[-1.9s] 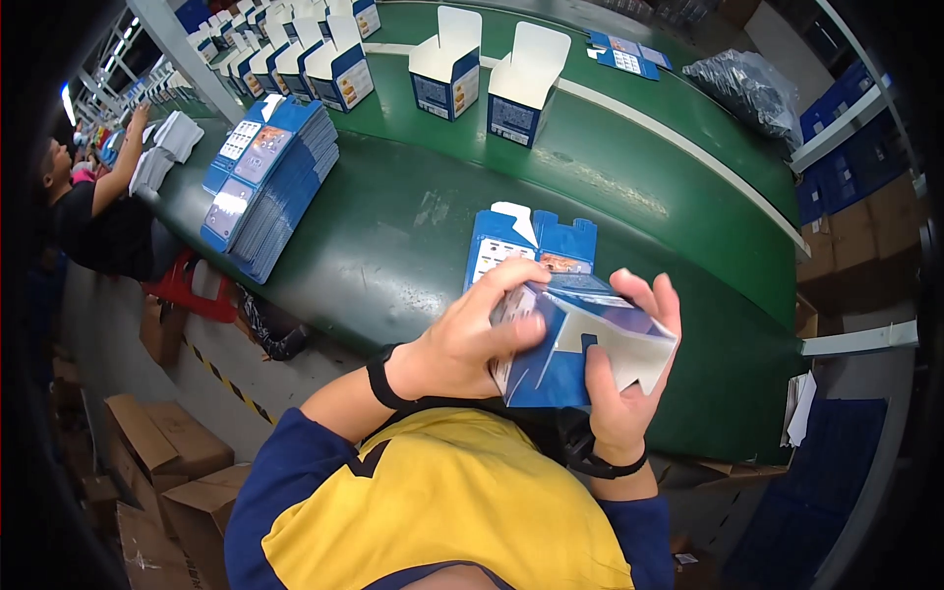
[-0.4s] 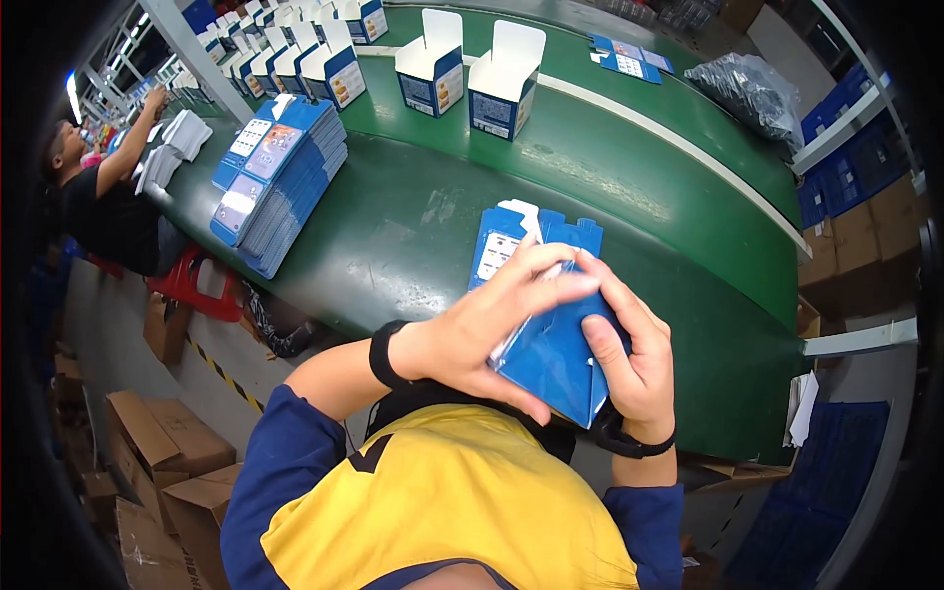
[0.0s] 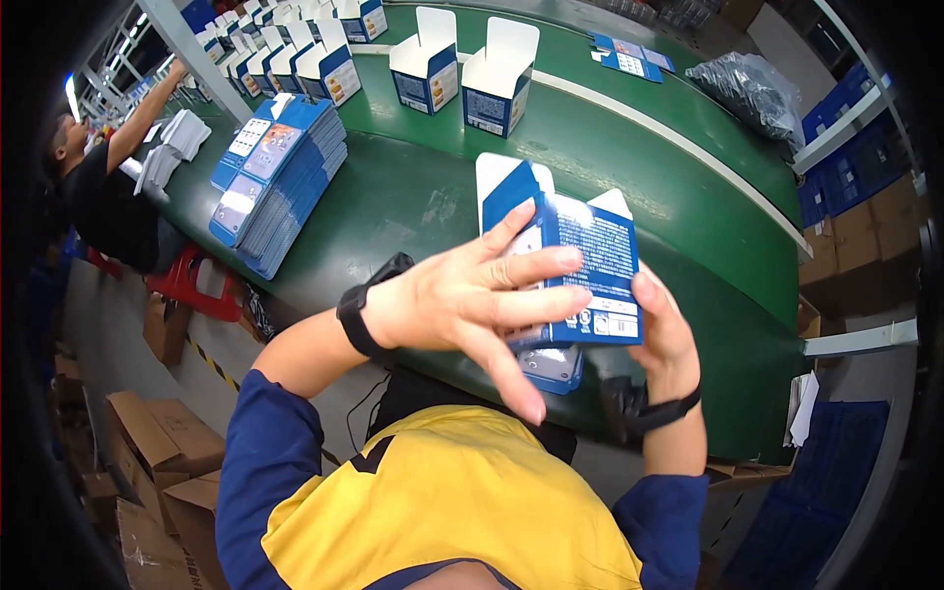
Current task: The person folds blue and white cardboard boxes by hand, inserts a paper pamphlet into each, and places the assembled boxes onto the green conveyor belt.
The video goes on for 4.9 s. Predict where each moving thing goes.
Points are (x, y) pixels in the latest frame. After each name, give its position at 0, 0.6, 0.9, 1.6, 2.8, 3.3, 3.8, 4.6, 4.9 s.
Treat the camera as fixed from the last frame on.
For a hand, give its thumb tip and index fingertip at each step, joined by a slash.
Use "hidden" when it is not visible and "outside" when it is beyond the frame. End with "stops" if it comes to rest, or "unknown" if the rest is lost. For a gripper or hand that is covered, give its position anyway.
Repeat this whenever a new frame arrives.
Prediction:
blue and white cardboard box: (568, 263) (469, 75) stops
blue and white cardboard box: (552, 364) (552, 364) (540, 264) (553, 294) (595, 325) (582, 320) (559, 319) (594, 343) (551, 252)
left hand: (521, 333)/(561, 374) (503, 291)/(500, 211) (505, 302)/(498, 219) (527, 268)/(511, 198) (551, 353)/(584, 339) (546, 357)/(583, 333) (541, 374)/(590, 309) (555, 384)/(619, 305) (511, 337)/(559, 358)
right hand: (641, 267)/(608, 220) (568, 157)/(619, 110) (580, 319)/(615, 273) (540, 372)/(595, 316) (701, 406)/(671, 249) (594, 356)/(628, 271) (576, 333)/(584, 278) (635, 315)/(641, 247) (614, 235)/(568, 213)

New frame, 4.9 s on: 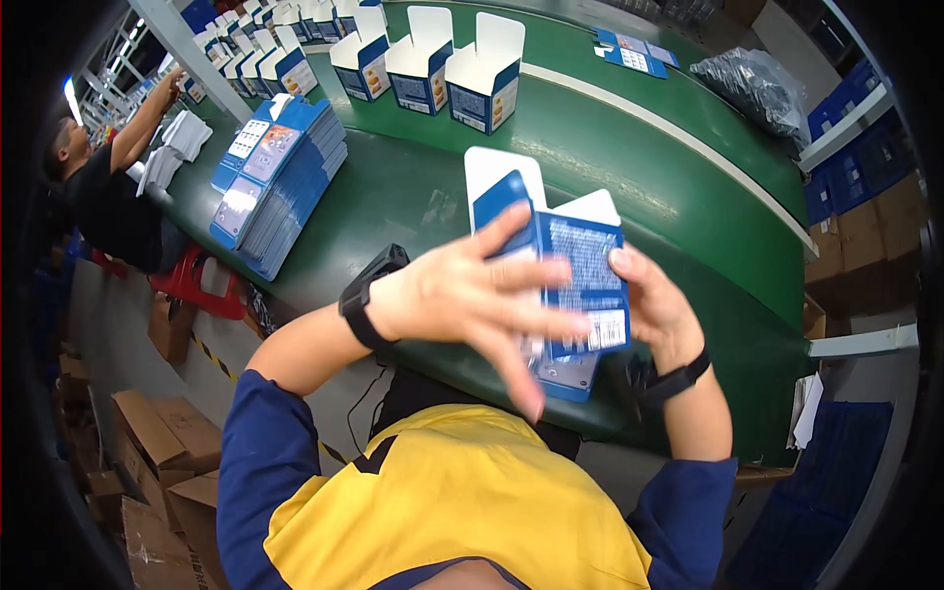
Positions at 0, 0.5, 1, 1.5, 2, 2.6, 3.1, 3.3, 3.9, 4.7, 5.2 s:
blue and white cardboard box: (558, 268) (502, 86) stops
blue and white cardboard box: (568, 372) (568, 372) (560, 298) (570, 307) (614, 311) (593, 347) (602, 349) (592, 347) (551, 346) (564, 362) (565, 94)
left hand: (516, 342)/(564, 369) (517, 298)/(520, 212) (540, 300)/(522, 233) (541, 269)/(524, 210) (564, 417)/(599, 301) (533, 343)/(549, 276) (548, 372)/(585, 354) (547, 370)/(578, 349) (546, 384)/(574, 333) (548, 417)/(605, 324) (505, 233)/(512, 170)
right hand: (622, 239)/(574, 214) (556, 153)/(606, 103) (582, 325)/(633, 275) (524, 393)/(582, 309) (563, 383)/(660, 267) (569, 464)/(633, 290) (605, 370)/(662, 265) (673, 364)/(668, 265) (562, 353)/(589, 293) (658, 340)/(651, 246) (568, 142)/(606, 100)

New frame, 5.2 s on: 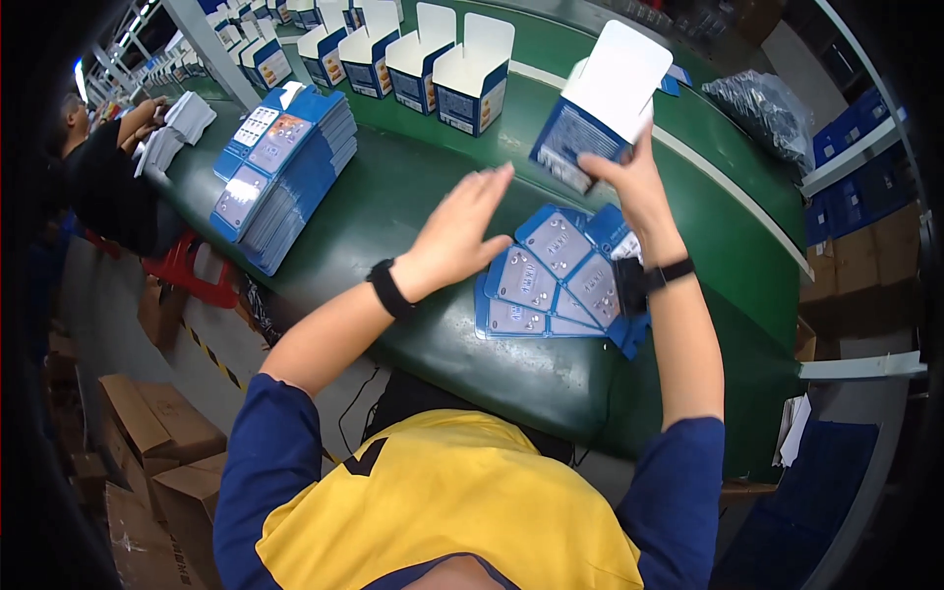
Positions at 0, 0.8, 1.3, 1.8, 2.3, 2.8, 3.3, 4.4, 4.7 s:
blue and white cardboard box: (590, 265) (570, 284) (557, 298) (559, 301) (645, 364) (602, 386) (620, 378) (564, 368) (585, 394)
left hand: (516, 243)/(529, 181) (501, 353)/(533, 287) (513, 286)/(518, 220) (527, 262)/(494, 196) (550, 424)/(584, 370) (540, 346)/(566, 281) (552, 381)/(592, 361) (554, 427)/(599, 336) (552, 447)/(609, 342)
right hand: (583, 157)/(622, 117) (617, 333)/(633, 310) (587, 319)/(609, 287) (562, 371)/(590, 326) (567, 407)/(672, 301) (555, 482)/(646, 310) (621, 382)/(680, 294) (554, 362)/(586, 294) (577, 377)/(608, 303)

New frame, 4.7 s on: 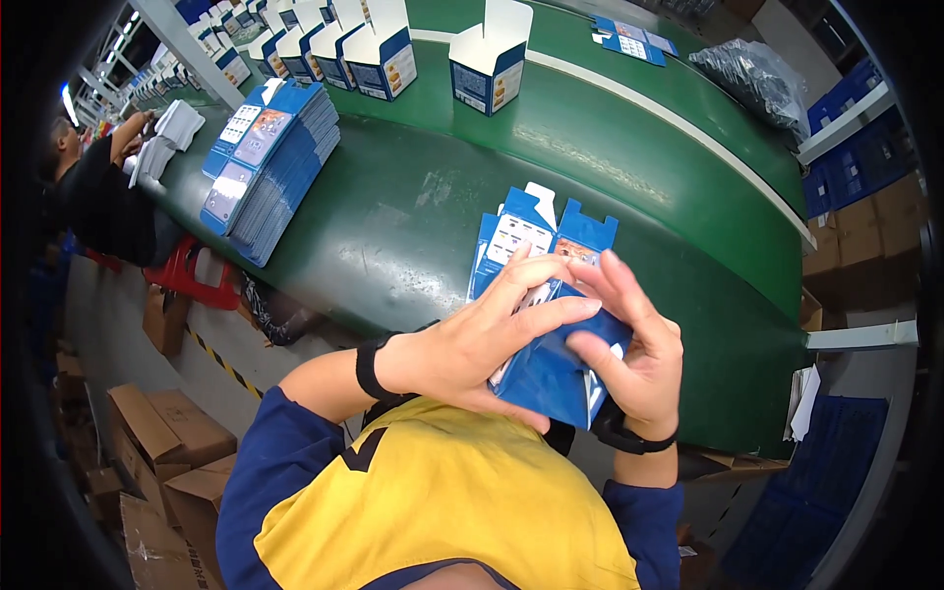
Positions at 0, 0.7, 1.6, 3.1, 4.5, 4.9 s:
blue and white cardboard box: (558, 354) (576, 304) (599, 95) (491, 56) stops
blue and white cardboard box: (553, 236) (553, 236) (553, 236) (590, 337) (582, 320) (562, 316)
left hand: (542, 424)/(594, 305) (539, 373)/(541, 431) (509, 275)/(508, 195) (542, 347)/(568, 241) (548, 360)/(572, 320) (548, 354)/(604, 314)
right hand: (565, 347)/(593, 264) (666, 246)/(578, 233) (596, 141)/(653, 108) (559, 374)/(654, 251) (570, 361)/(611, 297) (565, 320)/(593, 257)

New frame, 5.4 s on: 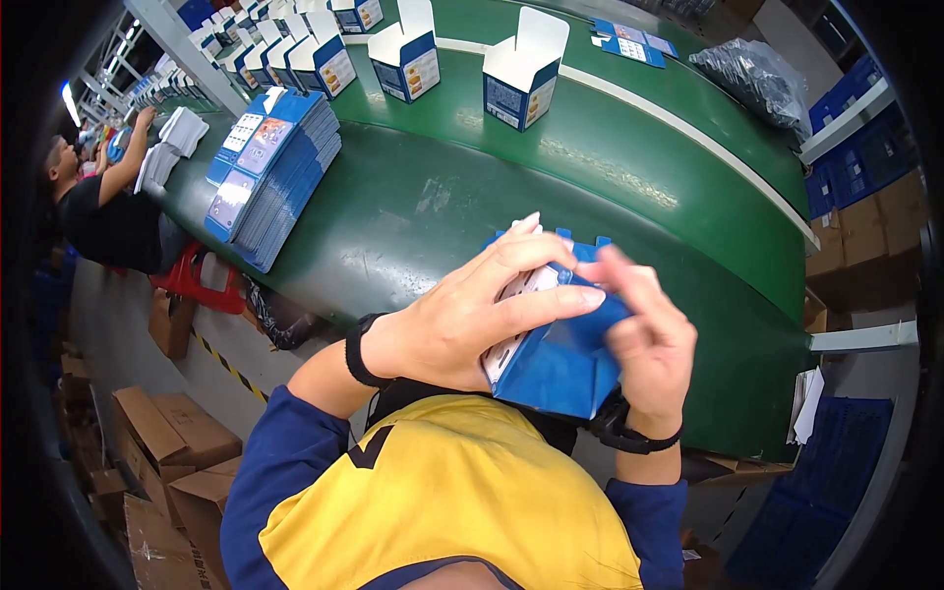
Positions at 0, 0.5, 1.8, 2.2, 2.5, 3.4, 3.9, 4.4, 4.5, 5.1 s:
blue and white cardboard box: (553, 339) (570, 263) (542, 88) stops
blue and white cardboard box: (578, 248) (578, 248) (547, 296) (539, 331) (567, 328) (599, 351) (593, 375) (583, 369) (580, 370) (541, 345)
left hand: (542, 366)/(594, 307) (538, 348)/(575, 378) (514, 289)/(479, 220) (504, 265)/(514, 227) (492, 274)/(531, 245) (550, 348)/(586, 315) (548, 379)/(582, 354) (543, 372)/(594, 352) stops
right hand: (561, 351)/(580, 258) (655, 242)/(640, 196) (593, 320)/(633, 277) (501, 425)/(569, 333) (528, 454)/(618, 297) (576, 433)/(647, 292) (645, 414)/(681, 292) (595, 374)/(618, 315) (592, 380)/(621, 320) (563, 352)/(587, 285)

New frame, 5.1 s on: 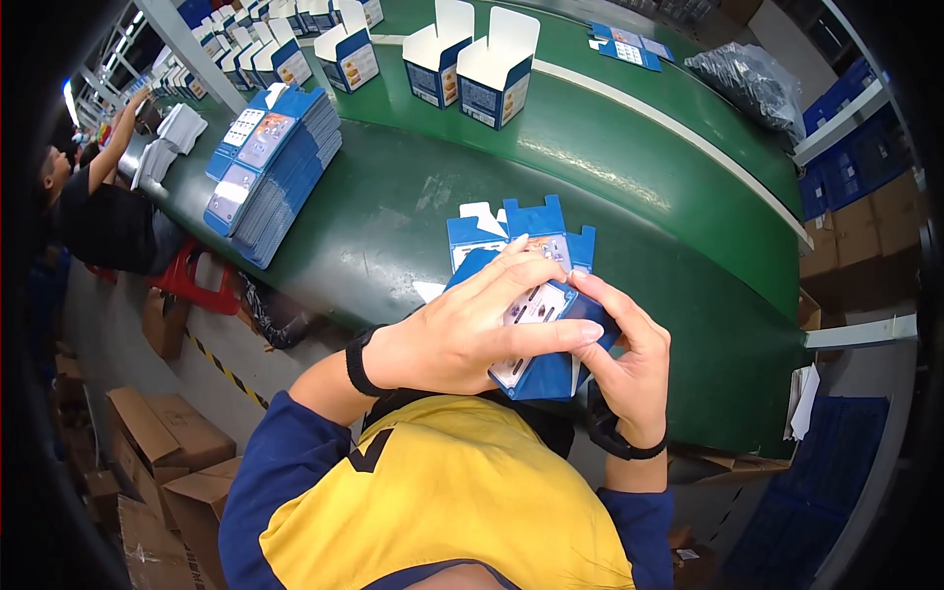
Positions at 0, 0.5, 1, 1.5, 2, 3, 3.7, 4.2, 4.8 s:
blue and white cardboard box: (538, 327) (548, 347) (574, 353) (560, 321) (552, 375) (591, 103) (536, 84) stops
blue and white cardboard box: (509, 233) (509, 233) (509, 233) (509, 233) (509, 233) (509, 233) (489, 259) (582, 325) (539, 330)
left hand: (537, 363)/(591, 333) (539, 374)/(591, 304) (536, 378)/(560, 340) (534, 377)/(519, 296) (558, 466)/(601, 331) (469, 247)/(437, 197) (485, 216)/(472, 175) (539, 441)/(605, 320) (522, 325)/(545, 267)
right hand: (559, 342)/(582, 275) (560, 338)/(578, 264) (648, 304)/(631, 265) (706, 302)/(691, 255) (618, 292)/(581, 255) (582, 143)/(626, 103) (542, 344)/(558, 303) (550, 364)/(653, 249) (551, 419)/(619, 273)

